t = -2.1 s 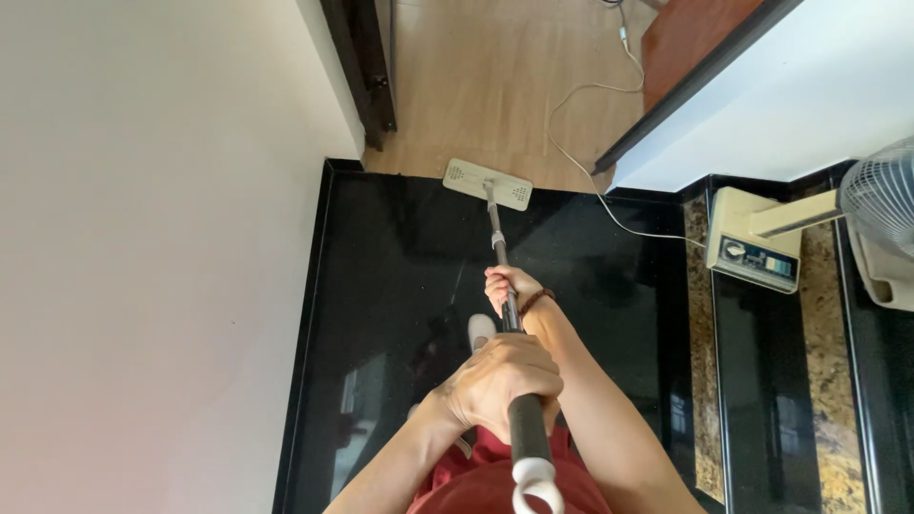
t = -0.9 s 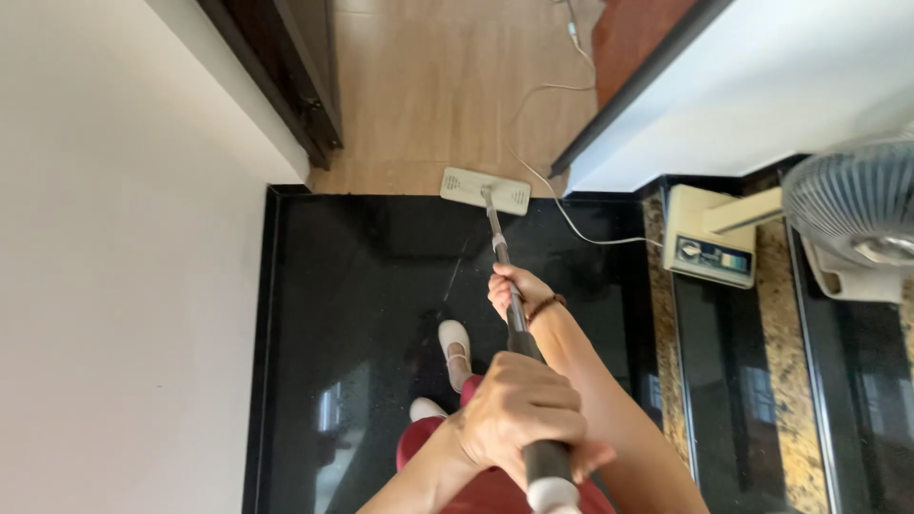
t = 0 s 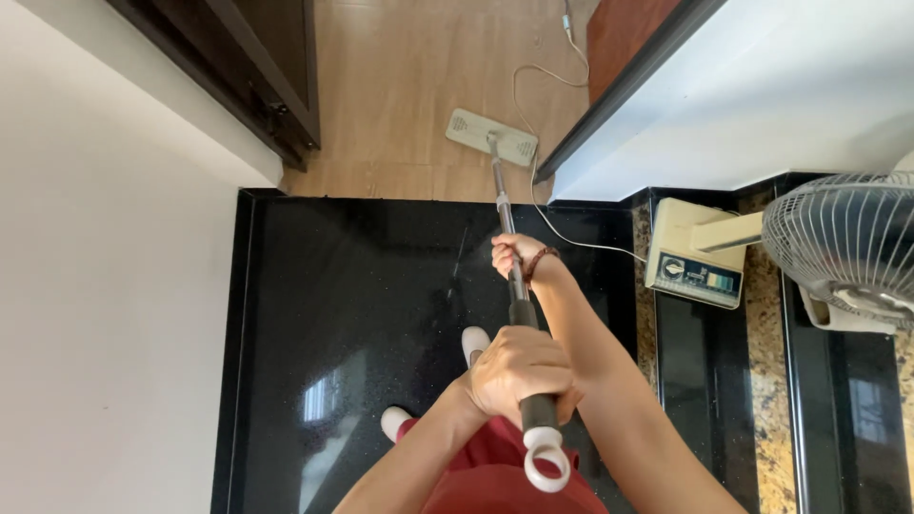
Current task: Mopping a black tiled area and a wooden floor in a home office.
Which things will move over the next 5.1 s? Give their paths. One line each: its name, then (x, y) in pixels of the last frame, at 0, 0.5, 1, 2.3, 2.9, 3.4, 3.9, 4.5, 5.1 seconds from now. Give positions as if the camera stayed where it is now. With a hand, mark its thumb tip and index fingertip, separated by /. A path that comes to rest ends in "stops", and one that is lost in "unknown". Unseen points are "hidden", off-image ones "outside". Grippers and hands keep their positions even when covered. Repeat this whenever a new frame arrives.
flat mop with metal handle: (504, 207) (518, 180) (506, 274) (466, 196) (457, 263) (517, 328) (545, 324) (567, 282) (516, 343)
left hand: (574, 407)/(548, 406) (576, 383)/(567, 376) outside (432, 167)/(410, 190) (382, 386)/(377, 414) outside outside (771, 508)/(739, 502) outside
right hand: (490, 239)/(509, 245) (499, 221)/(515, 230) (490, 283)/(491, 291) (456, 178)/(461, 181) (414, 265)/(421, 268) (499, 319)/(516, 323) (544, 307)/(546, 313) (558, 275)/(555, 284) (515, 331)/(516, 341)

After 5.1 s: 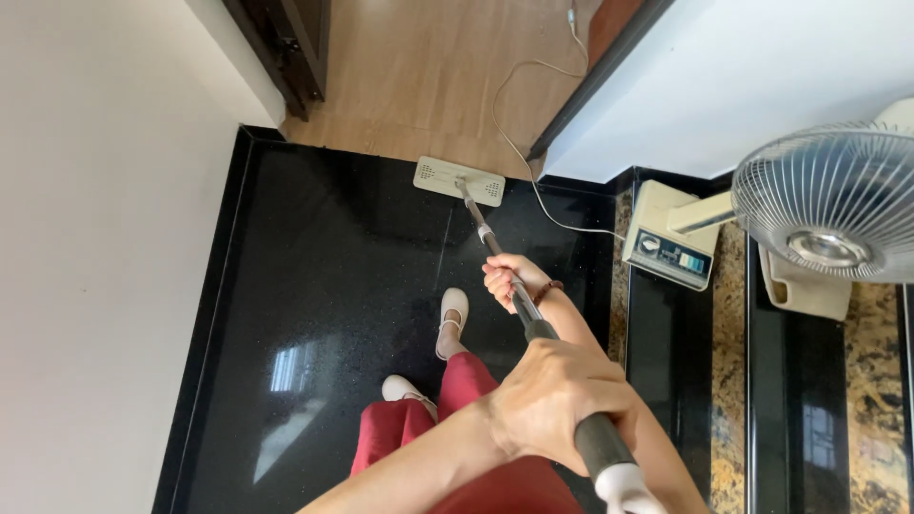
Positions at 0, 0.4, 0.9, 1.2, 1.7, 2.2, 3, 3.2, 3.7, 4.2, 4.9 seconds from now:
flat mop with metal handle: (486, 233) (468, 152) (445, 54) (373, 87) (292, 57) (268, 53) outside outside outside outside outside
left hand: (616, 453)/(612, 430) (542, 316)/(532, 301) (487, 133)/(474, 131) (417, 190)/(402, 181) (288, 140)/(264, 140) (245, 138)/(228, 130) outside outside outside outside outside
right hand: (489, 257)/(489, 267) (471, 193)/(476, 202) (448, 114)/(452, 122) (380, 160)/(398, 162) (319, 136)/(332, 138) (317, 128)/(334, 135) outside outside outside/(318, 4) outside/(327, 10) outside

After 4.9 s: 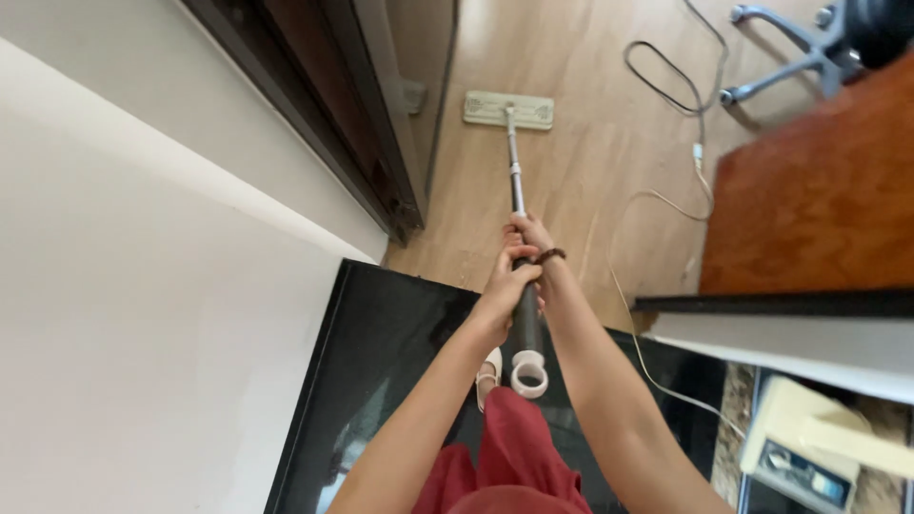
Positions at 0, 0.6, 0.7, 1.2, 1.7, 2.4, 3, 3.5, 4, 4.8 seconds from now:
flat mop with metal handle: (516, 171) (541, 337) (544, 320) (579, 176) (576, 230) (590, 443) (645, 249) (617, 317) (571, 458) (638, 334)
left hand: (536, 265)/(532, 250) (570, 469)/(559, 433) (570, 443)/(560, 416) (590, 248)/(590, 240) (585, 328)/(582, 318) outside (667, 355)/(661, 339) (595, 479)/(620, 447) outside outside
right hand: (509, 216)/(517, 216) (534, 348)/(544, 368) (535, 336)/(545, 354) (562, 210)/(567, 225) (560, 268)/(566, 267) (591, 449)/(596, 479) (621, 277)/(615, 294) (583, 324)/(587, 335) (548, 404)/(553, 419) (594, 329)/(592, 346)

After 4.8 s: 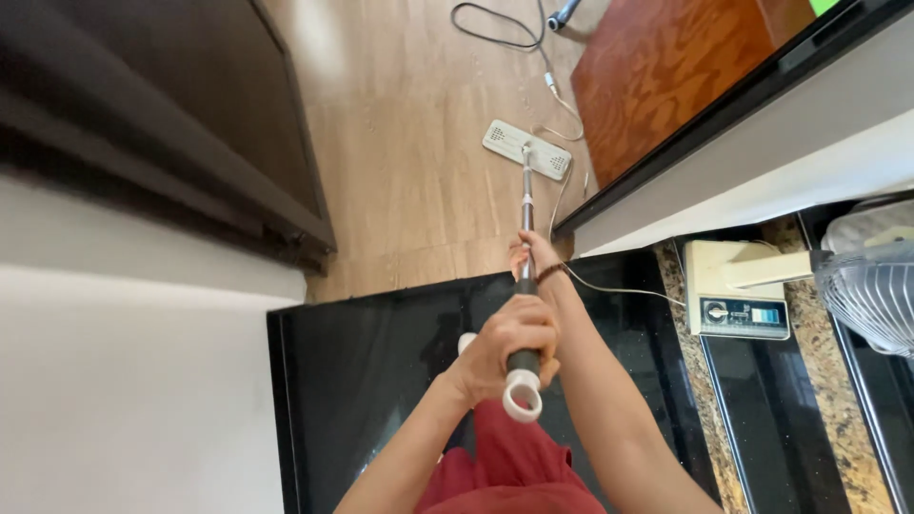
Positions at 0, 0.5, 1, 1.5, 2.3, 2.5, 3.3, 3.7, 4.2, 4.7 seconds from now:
flat mop with metal handle: (527, 201) (496, 196) (459, 251) (496, 201) (490, 163) (468, 166) (478, 127) (528, 117) (528, 123) (485, 131)
left hand: (552, 371)/(537, 356) (477, 332)/(451, 319) (391, 430)/(367, 406) (426, 344)/(410, 327) (403, 254)/(387, 238) (353, 246)/(333, 221) (402, 251)/(378, 221) (450, 214)/(433, 191) (453, 185)/(439, 169) (411, 194)/(396, 173)
right hand: (517, 228)/(521, 242) (481, 222)/(486, 229) (447, 259)/(458, 275) (483, 226)/(491, 242) (471, 192)/(479, 205) (450, 193)/(456, 211) (470, 174)/(465, 169) (512, 158)/(508, 155) (504, 159)/(504, 160) (468, 165)/(476, 179)

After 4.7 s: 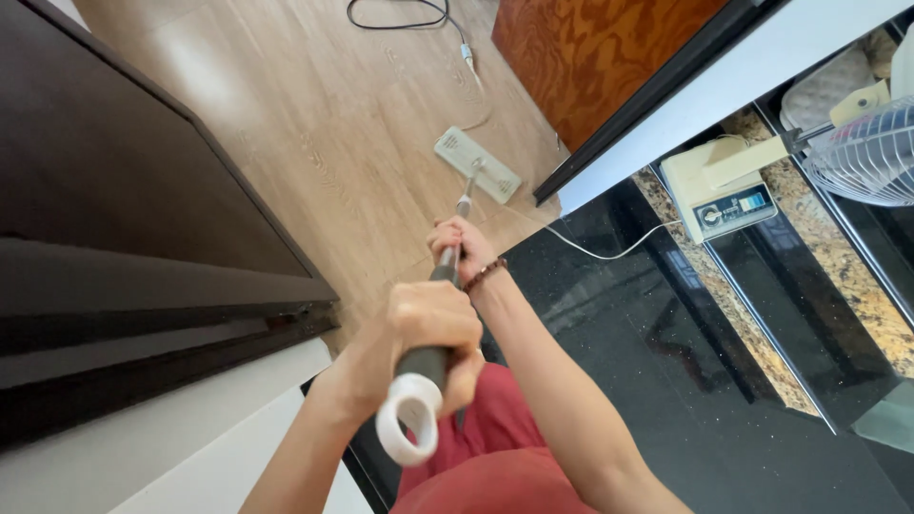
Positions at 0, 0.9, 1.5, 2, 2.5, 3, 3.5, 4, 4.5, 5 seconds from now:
flat mop with metal handle: (464, 206) (496, 208) (491, 133) (471, 122) (470, 218) (463, 316) (449, 183) (398, 23) (430, 89) (454, 198)
left hand: (466, 367)/(444, 360) (530, 416)/(513, 399) (521, 276)/(506, 261) (511, 259)/(502, 242) (523, 426)/(496, 429) outside (594, 327)/(579, 325) (493, 68)/(475, 61) (537, 160)/(516, 159) (639, 298)/(621, 300)
right hand: (441, 219)/(454, 227) (483, 234)/(494, 242) (485, 167)/(496, 172) (481, 156)/(496, 163) (462, 219)/(483, 229) (463, 295)/(480, 299) (468, 213)/(482, 217) (424, 64)/(428, 74) (445, 120)/(452, 125) (459, 206)/(469, 210)

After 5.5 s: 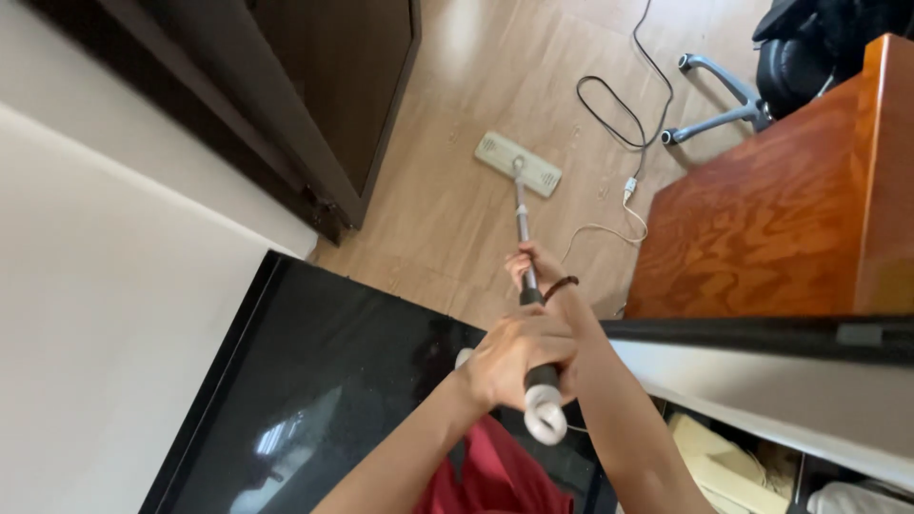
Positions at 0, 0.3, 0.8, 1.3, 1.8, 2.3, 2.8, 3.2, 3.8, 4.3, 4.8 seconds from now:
flat mop with metal handle: (521, 214) (549, 152) (488, 250) (412, 287) (418, 121) (399, 161) (303, 314) (298, 235) (304, 46) (282, 138) (350, 231)
left hand: (566, 379)/(555, 362) (606, 264)/(596, 248) (529, 396)/(512, 394) (454, 494)/(436, 494) (453, 206)/(439, 205) (419, 284)/(412, 268) outside (203, 411)/(183, 410) (310, 145)/(304, 138) (291, 302)/(282, 285) (271, 457)/(265, 432)
right hand: (519, 242)/(518, 252) (579, 219)/(557, 206) (497, 267)/(481, 279) (428, 297)/(438, 311) (474, 241)/(458, 250) (434, 228)/(416, 230) (350, 301)/(354, 315) (345, 249)/(342, 262) (384, 217)/(374, 215) (381, 207)/(364, 208) (386, 273)/(387, 285)

